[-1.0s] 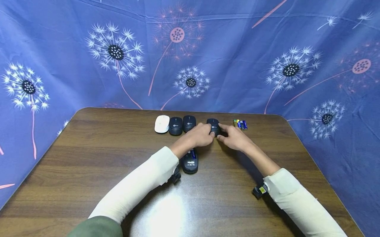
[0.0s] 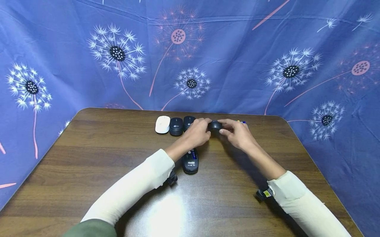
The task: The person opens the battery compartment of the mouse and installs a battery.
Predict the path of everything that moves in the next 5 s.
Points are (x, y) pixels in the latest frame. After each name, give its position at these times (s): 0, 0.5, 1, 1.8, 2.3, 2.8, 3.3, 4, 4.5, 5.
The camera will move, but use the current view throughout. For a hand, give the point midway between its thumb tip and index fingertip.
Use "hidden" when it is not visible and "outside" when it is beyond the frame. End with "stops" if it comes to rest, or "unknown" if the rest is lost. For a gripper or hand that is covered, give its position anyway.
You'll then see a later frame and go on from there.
black wireless mouse: (215, 126) (215, 126) (211, 129) (203, 131) stops
curved black battery cover: hidden hidden hidden (207, 123) (206, 123) (208, 123) (209, 120) (219, 114) (226, 124) (226, 135)
left hand: (215, 126) (217, 126) (213, 127) (207, 124) stops
right hand: (223, 125) (224, 124) (220, 125) (213, 125) (208, 125) (209, 127) (211, 124) (222, 118) (229, 127) (229, 138)

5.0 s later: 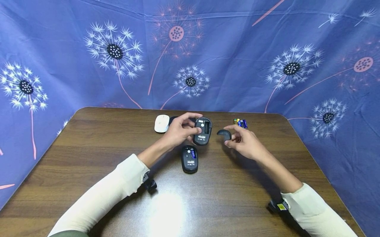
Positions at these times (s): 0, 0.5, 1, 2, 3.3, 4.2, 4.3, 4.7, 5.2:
curved black battery cover: (226, 134) (226, 145) (226, 150) stops
right hand: (229, 137) (229, 147) (228, 153) (229, 149) (256, 126) (259, 121) (258, 121) (255, 121) (254, 122)

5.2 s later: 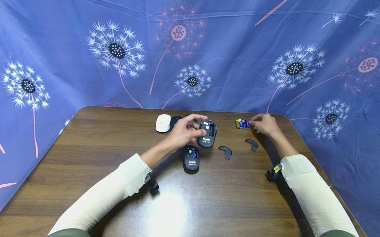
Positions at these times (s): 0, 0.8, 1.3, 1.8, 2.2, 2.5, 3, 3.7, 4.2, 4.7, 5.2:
blue AA battery: (247, 124) (247, 124) (247, 124) (249, 124) (251, 125) (251, 125) (252, 124) (252, 116) (240, 114) (227, 114) (221, 113)
right hand: (256, 122) (251, 120) (251, 122) (254, 124) (256, 126) (257, 126) (256, 125) (254, 115) (242, 114) (229, 115) (223, 113)

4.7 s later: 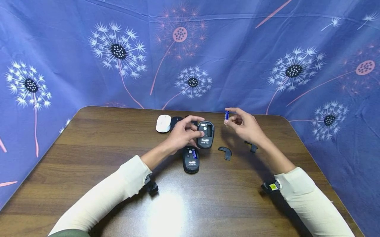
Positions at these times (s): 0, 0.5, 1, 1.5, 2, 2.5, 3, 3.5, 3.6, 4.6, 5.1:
blue AA battery: (227, 115) (221, 114) (217, 111) (213, 113) (210, 122) (208, 124) stops
right hand: (229, 115) (223, 114) (219, 111) (215, 113) (212, 120) (210, 123) (211, 120) (210, 119) (210, 120) (211, 120) (210, 116)

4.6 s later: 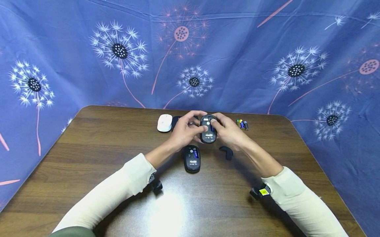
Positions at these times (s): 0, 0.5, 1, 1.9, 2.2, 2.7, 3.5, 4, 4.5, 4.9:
black wireless mouse: (208, 129) (207, 128) (204, 129) (190, 136) (182, 137) (174, 144) (162, 156) stops
blue AA battery: (212, 126) (211, 125) (206, 123) (192, 127) (186, 129) (176, 136) (164, 144) stops
left hand: (211, 121) (208, 120) (203, 120) (188, 124) (183, 126) (173, 132) (161, 144) (160, 145) (157, 129) (165, 128)
right hand: (212, 119) (211, 116) (210, 119) (197, 123) (192, 124) (180, 131) (163, 143) (165, 143) (176, 135) (185, 130)

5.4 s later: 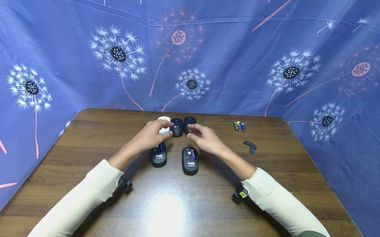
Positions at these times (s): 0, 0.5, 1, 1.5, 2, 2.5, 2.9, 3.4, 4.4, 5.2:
black wireless mouse: (190, 124) (190, 124) (190, 123) (192, 123) (195, 123) (200, 124) (201, 125) (202, 125) (203, 128) (204, 131)
left hand: (175, 129) (188, 128) (192, 131) (194, 131) (200, 131) (203, 131) (203, 127) (201, 130) (204, 125) (210, 125)
right hand: (191, 130) (196, 128) (195, 133) (199, 134) (204, 135) (207, 134) (210, 125) (208, 128) (209, 122) (212, 125)

